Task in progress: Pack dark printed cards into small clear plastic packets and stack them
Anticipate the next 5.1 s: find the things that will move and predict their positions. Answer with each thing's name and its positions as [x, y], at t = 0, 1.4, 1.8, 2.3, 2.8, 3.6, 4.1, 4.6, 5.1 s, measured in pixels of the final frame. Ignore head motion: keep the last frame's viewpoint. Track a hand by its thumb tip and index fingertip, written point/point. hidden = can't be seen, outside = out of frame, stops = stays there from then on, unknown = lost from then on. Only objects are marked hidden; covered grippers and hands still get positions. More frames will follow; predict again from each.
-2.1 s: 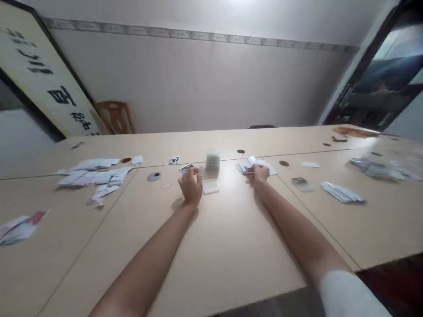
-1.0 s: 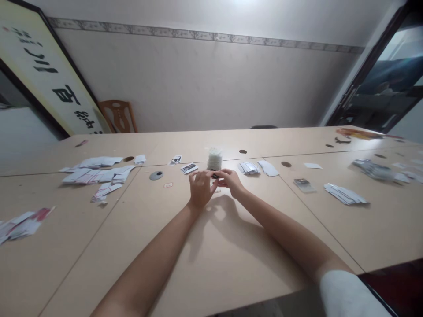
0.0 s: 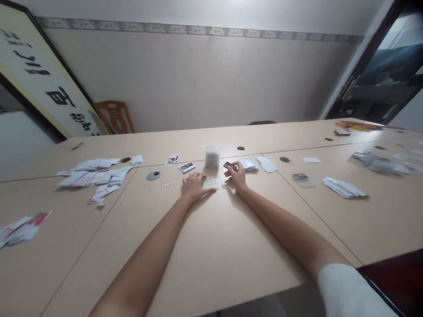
dark printed card label: [229, 166] [220, 162] [221, 163] [222, 164] [223, 162] [223, 161] [221, 162] stops
left hand: [216, 189]/[207, 178] [213, 180]/[216, 175] [212, 180]/[213, 178] [213, 180]/[213, 177] [208, 174]/[211, 171] [207, 173]/[207, 171] [215, 179]/[215, 176] [212, 181]/[215, 177] [204, 174]/[204, 170]
right hand: [228, 166]/[231, 166] [217, 177]/[221, 163] [215, 175]/[222, 164] [214, 175]/[223, 164] [217, 174]/[223, 162] [219, 172]/[223, 162] [219, 172]/[222, 163] [216, 176]/[220, 164] [215, 177]/[219, 162]

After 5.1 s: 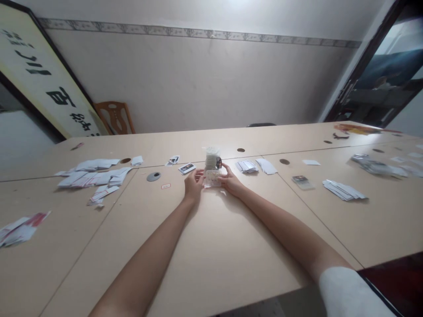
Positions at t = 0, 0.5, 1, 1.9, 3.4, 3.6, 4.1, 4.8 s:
clear plastic packet: [211, 179] [211, 180] [211, 181] [211, 181] [216, 165] [217, 169] [214, 171] [214, 174]
dark printed card label: [219, 162] [221, 160] [223, 158] [224, 158] [224, 157] [225, 158] [228, 161] [229, 163]
left hand: [204, 176]/[205, 172] [211, 178]/[206, 171] [208, 179]/[207, 172] [209, 179]/[206, 176] [205, 150]/[206, 148] [207, 152]/[210, 151] [212, 160]/[213, 155] [210, 160]/[207, 157]
right hand: [216, 179]/[219, 164] [216, 180]/[220, 161] [215, 180]/[223, 161] [215, 177]/[224, 160] [215, 149]/[223, 157] [218, 150]/[226, 159] [223, 157]/[229, 164] [223, 159]/[229, 167]

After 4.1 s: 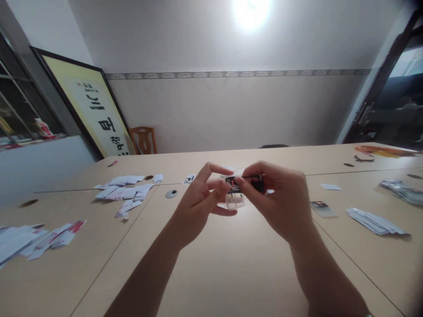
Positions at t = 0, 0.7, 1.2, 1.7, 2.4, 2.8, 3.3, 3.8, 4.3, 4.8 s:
left hand: [232, 183]/[231, 178] [230, 183]/[227, 180] [228, 181]/[227, 180] [230, 182]/[227, 181] [230, 183]/[227, 180] [230, 184]/[226, 180] [229, 183]/[226, 181] [229, 180]/[223, 183] [228, 176]/[221, 181] [228, 176]/[221, 180]

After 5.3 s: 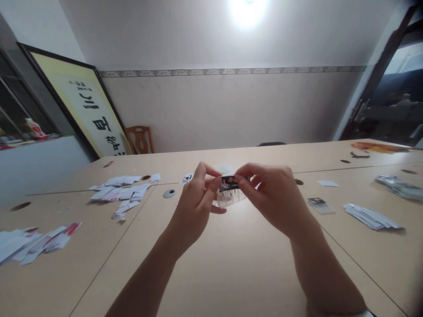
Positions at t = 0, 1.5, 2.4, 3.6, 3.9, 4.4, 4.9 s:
left hand: [224, 175]/[219, 181] [222, 173]/[214, 176] [223, 175]/[216, 178] [228, 177]/[221, 181] [227, 175]/[220, 180] [228, 177]/[217, 176] [228, 184]/[216, 173]
right hand: [240, 178]/[237, 185] [242, 176]/[251, 187] [246, 173]/[252, 185] [244, 174]/[249, 182] [247, 174]/[250, 182] [249, 167]/[250, 179] [246, 180]/[246, 175]

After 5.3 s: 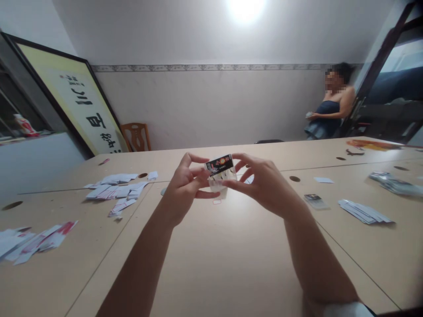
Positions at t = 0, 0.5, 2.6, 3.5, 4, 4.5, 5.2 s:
clear plastic packet: [221, 173] [224, 167] [315, 198] stops
dark printed card label: [220, 165] [221, 161] [311, 194] stops
dark printed card label: hidden hidden hidden [188, 171] [191, 168] [222, 190] [221, 192]
left hand: [217, 169]/[207, 165] [222, 169]/[212, 164] [107, 150]/[103, 149] [183, 165]/[179, 166] [191, 166]/[190, 165] [219, 191]/[216, 188] [218, 195]/[218, 192]

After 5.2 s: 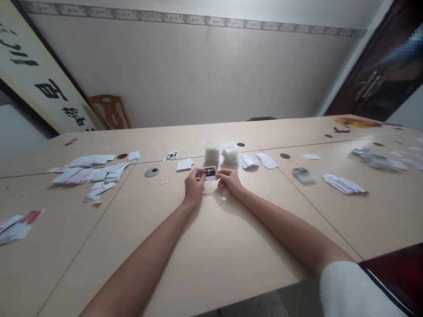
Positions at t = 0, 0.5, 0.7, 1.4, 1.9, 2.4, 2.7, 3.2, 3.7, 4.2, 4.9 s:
dark printed card label: [210, 172] [208, 172] [208, 171] [210, 173] [209, 173] [208, 172] [209, 174] [208, 172] [210, 174] [208, 175] [194, 171]
left hand: [206, 174]/[206, 172] [211, 177]/[212, 172] [211, 176]/[212, 173] [211, 177]/[212, 177] [210, 177]/[211, 178] [207, 175]/[208, 177] [204, 174]/[205, 175] [211, 176]/[208, 174] [209, 177]/[210, 179] [205, 175]/[206, 176] [196, 174]/[198, 172]
right hand: [215, 175]/[216, 175] [213, 177]/[211, 175] [213, 176]/[212, 175] [213, 176]/[212, 178] [213, 177]/[211, 179] [215, 177]/[214, 178] [217, 176]/[217, 177] [216, 176]/[217, 177] [215, 174]/[218, 176] [216, 175]/[219, 176] [224, 172]/[225, 174]

